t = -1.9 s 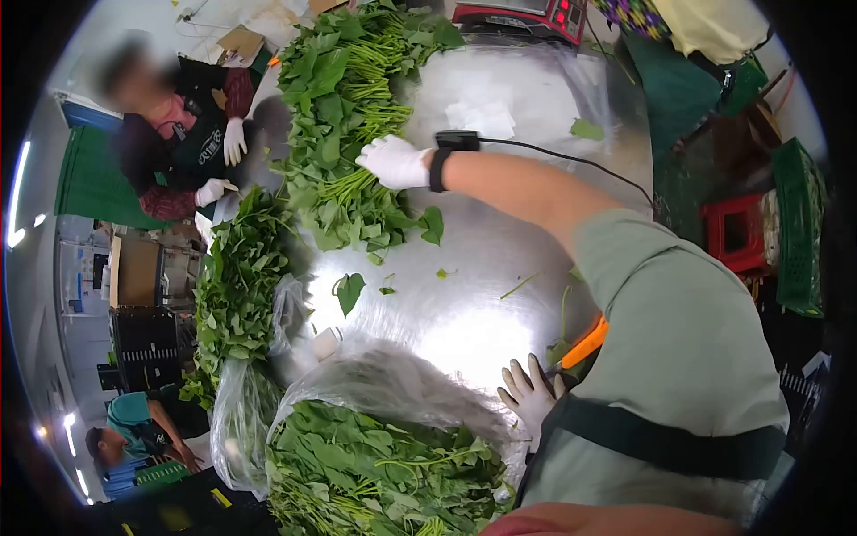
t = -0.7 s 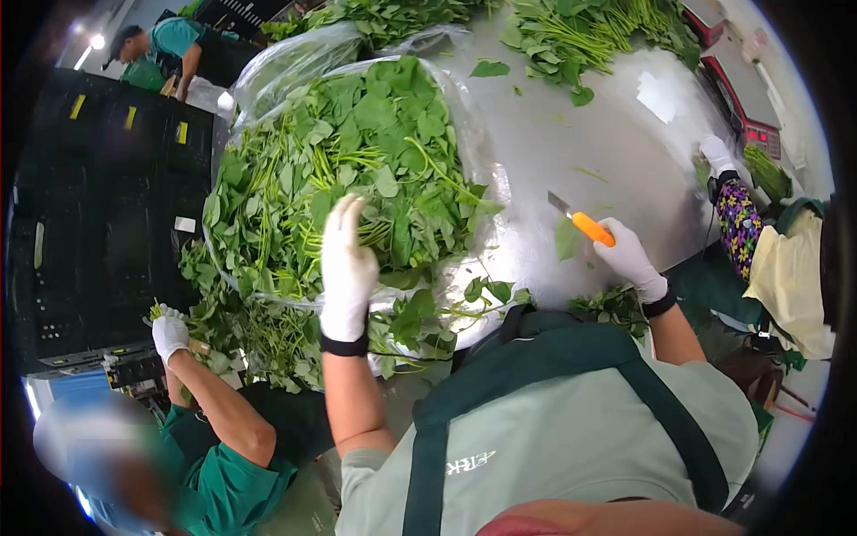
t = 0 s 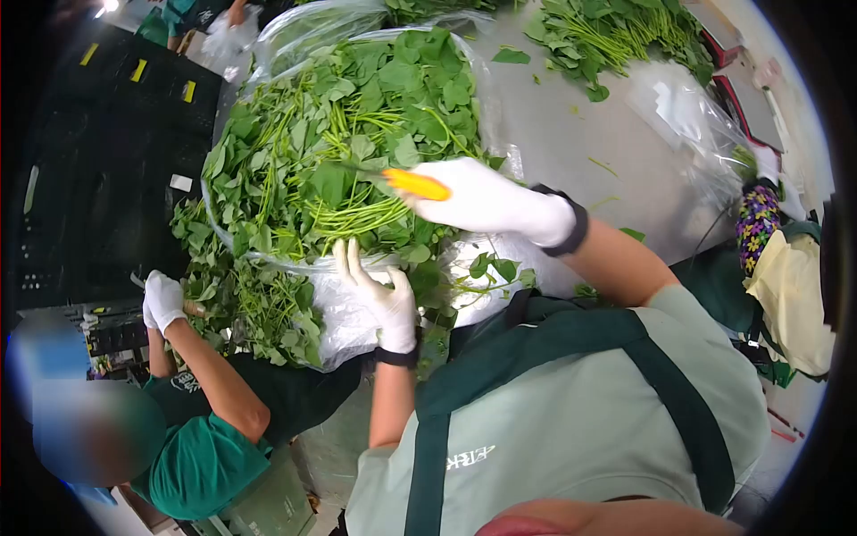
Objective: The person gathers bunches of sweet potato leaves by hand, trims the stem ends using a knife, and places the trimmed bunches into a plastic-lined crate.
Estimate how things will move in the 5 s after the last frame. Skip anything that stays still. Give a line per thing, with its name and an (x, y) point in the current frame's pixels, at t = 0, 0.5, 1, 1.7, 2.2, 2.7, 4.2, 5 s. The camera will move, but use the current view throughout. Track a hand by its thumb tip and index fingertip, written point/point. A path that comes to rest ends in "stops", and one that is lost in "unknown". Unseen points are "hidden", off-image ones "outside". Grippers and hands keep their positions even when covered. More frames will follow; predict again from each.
orange-handled knife: (399, 181) (372, 243) (401, 243) (543, 294) (583, 347) (596, 359) (599, 368) (590, 279)
bunch of sweet potato leaves: (382, 212) (420, 220) (437, 273) (503, 296) (558, 355) (574, 366) (605, 294) (546, 134)
left hand: (387, 271)/(353, 242) (372, 261)/(389, 235) (415, 286)/(405, 268) (478, 284)/(483, 264) (583, 349)/(583, 340) (604, 374)/(604, 366) (626, 317)/(648, 293) (385, 117)/(390, 89)
right hand: (422, 207)/(409, 195) (393, 258)/(381, 240) (414, 269)/(401, 255) (578, 302)/(574, 287) (599, 370)/(608, 365) (603, 382)/(606, 378) (598, 379)/(598, 380) (598, 288)/(597, 284)

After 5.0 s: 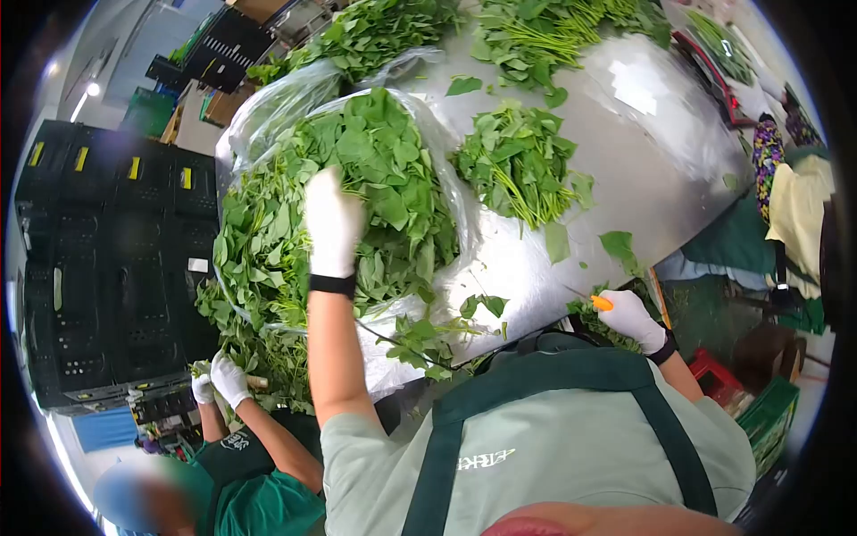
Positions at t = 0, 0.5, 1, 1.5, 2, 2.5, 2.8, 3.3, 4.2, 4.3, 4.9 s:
orange-handled knife: (595, 300) (578, 277) (569, 277) (552, 281) (349, 241) (318, 237) (328, 248) (356, 235) (371, 206) (388, 205) (537, 308)
bunch of sweet potato leaves: hidden (312, 199) (297, 196) (213, 238) (372, 382) (397, 276) (408, 275) (401, 275) (430, 262) (429, 264) (482, 282)
left hand: (342, 197)/(339, 169) (306, 210)/(315, 194) (294, 211)/(301, 198) (176, 250)/(186, 239) (303, 367)/(313, 360) (331, 268)/(327, 259) (349, 258)/(332, 257) (390, 267)/(343, 267) (377, 247)/(345, 236) (385, 242)/(346, 228) (511, 320)/(505, 312)
right hand: (601, 311)/(600, 306) (587, 285)/(586, 280) (578, 283)/(577, 277) (559, 288)/(560, 283) (363, 250)/(355, 241) (329, 239)/(334, 233) (341, 247)/(333, 240) (385, 248)/(341, 236) (377, 223)/(367, 219) (391, 223)/(377, 216) (514, 296)/(498, 290)

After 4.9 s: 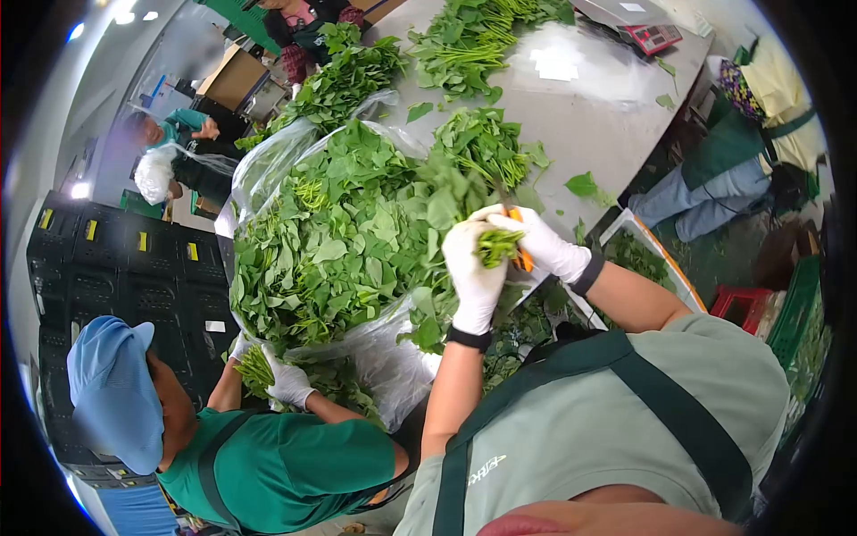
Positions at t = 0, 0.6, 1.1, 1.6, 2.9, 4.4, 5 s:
orange-handled knife: (516, 222) (555, 285) (574, 277) (610, 294) (637, 307) (543, 181) hidden
bunch of sweet potato leaves: (462, 214) (540, 241) (563, 258) (627, 316) (432, 93) (491, 119) (491, 119)
left hand: (500, 245)/(487, 226) (567, 298)/(583, 232) (586, 269)/(590, 252) (643, 311)/(652, 297) (511, 169)/(534, 138) (484, 256)/(479, 238) (323, 333)/(353, 282)
right hand: (491, 216)/(478, 220) (579, 251)/(566, 247) (599, 252)/(588, 254) (647, 306)/(652, 301) (643, 312)/(643, 313) (533, 186)/(535, 180) (362, 195)/(387, 202)

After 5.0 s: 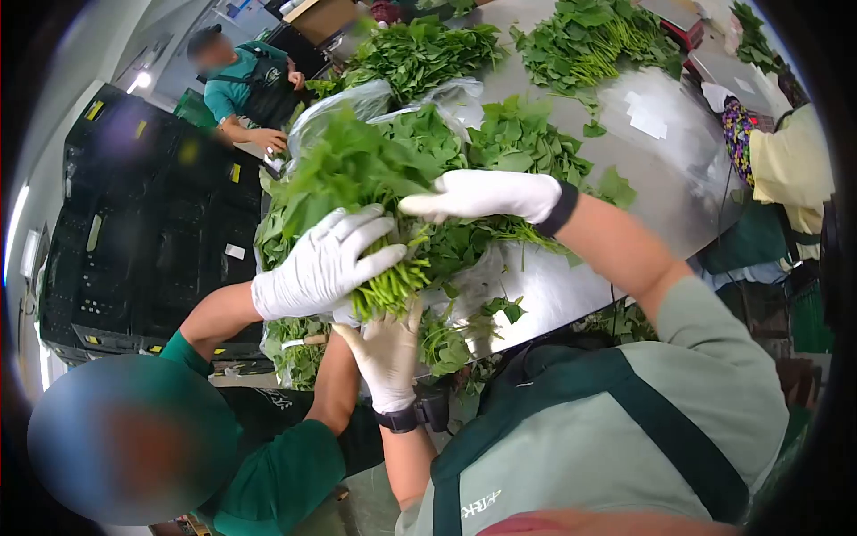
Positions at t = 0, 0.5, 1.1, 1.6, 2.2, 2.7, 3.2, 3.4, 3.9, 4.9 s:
large bunch of sweet potato leaves: (364, 208) (413, 191) (470, 166) (499, 146) (581, 120) (626, 177) (626, 180) (628, 180) (627, 177) (616, 176)
left hand: (332, 322)/(376, 280) (386, 271)/(402, 241) (456, 245)/(470, 227) (522, 214)/(524, 204) (581, 176)/(575, 164) (603, 214)/(608, 218) (598, 225)/(601, 227) (599, 226)/(600, 224) stops
right hand: (410, 207)/(434, 213) (415, 232)/(425, 247) (482, 264)/(485, 234) (533, 236)/(525, 200) (581, 198)/(582, 184) (605, 228)/(620, 248) (599, 237)/(615, 253) (610, 239)/(627, 257) (643, 194)/(648, 205) (669, 179)/(668, 178)

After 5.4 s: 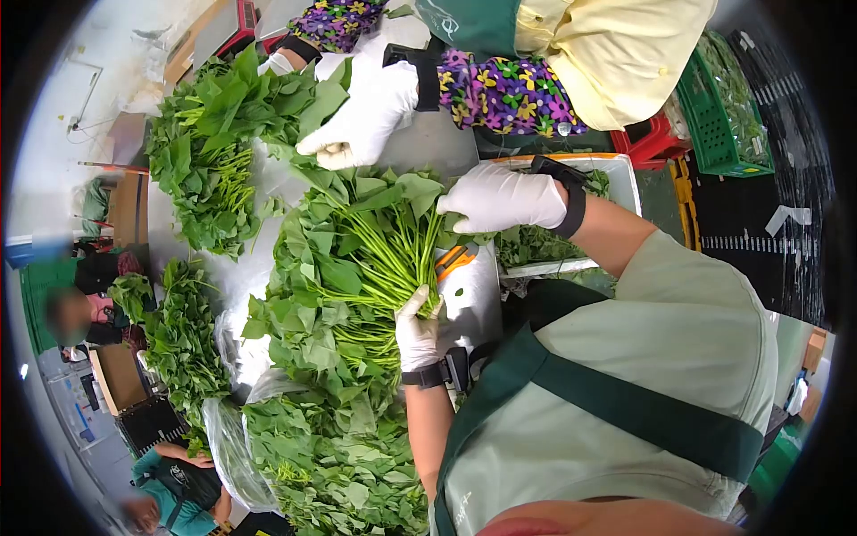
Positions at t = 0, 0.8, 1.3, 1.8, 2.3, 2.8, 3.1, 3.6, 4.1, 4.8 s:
large bunch of sweet potato leaves: (368, 244) (368, 250) (370, 244) (352, 252) (327, 268) (325, 275) (323, 280) (328, 276) (322, 276) (302, 272)
left hand: (421, 290)/(411, 280) (421, 291)/(416, 280) (415, 297)/(411, 283) (410, 311)/(399, 290) (409, 319)/(383, 298) (392, 325)/(376, 309) (394, 325)/(375, 306) (394, 320)/(379, 305) (387, 327)/(372, 311) (370, 321)/(364, 306)
right hand: (462, 224)/(452, 209) (495, 273)/(505, 261) (495, 296)/(498, 288) (467, 310)/(456, 289) (406, 216)/(420, 206) (410, 207)/(412, 202) (406, 258)/(408, 250) (396, 271)/(391, 257) (409, 163)/(407, 166) (398, 314)/(378, 278)

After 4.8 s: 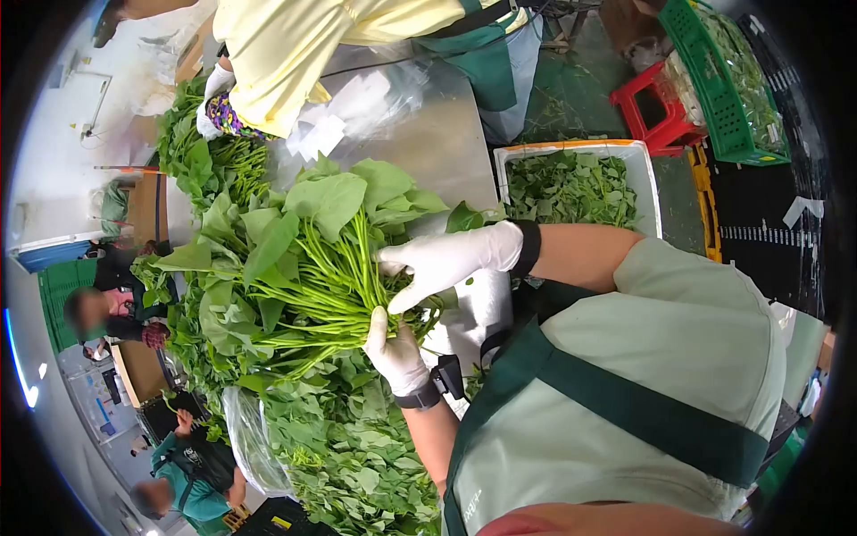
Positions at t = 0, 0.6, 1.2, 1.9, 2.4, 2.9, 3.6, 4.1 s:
large bunch of sweet potato leaves: (308, 268) (307, 270) (314, 266) (324, 264) (321, 269) stops
leafy sweet potato sprig: hidden hidden (369, 203) (446, 212) (534, 184) hidden hidden hidden
left hand: (374, 313)/(369, 298) (365, 312)/(362, 291) (372, 307)/(371, 284) (385, 303)/(387, 271) (383, 310)/(365, 282) (379, 310)/(367, 284) (382, 310)/(372, 283) (391, 306)/(378, 284)
right hand: (397, 307)/(381, 273) (376, 285)/(385, 271) (393, 265)/(389, 261) (430, 269)/(407, 279) (562, 211)/(581, 208) (453, 234)/(461, 221) (389, 264)/(386, 256) (380, 268)/(377, 252)

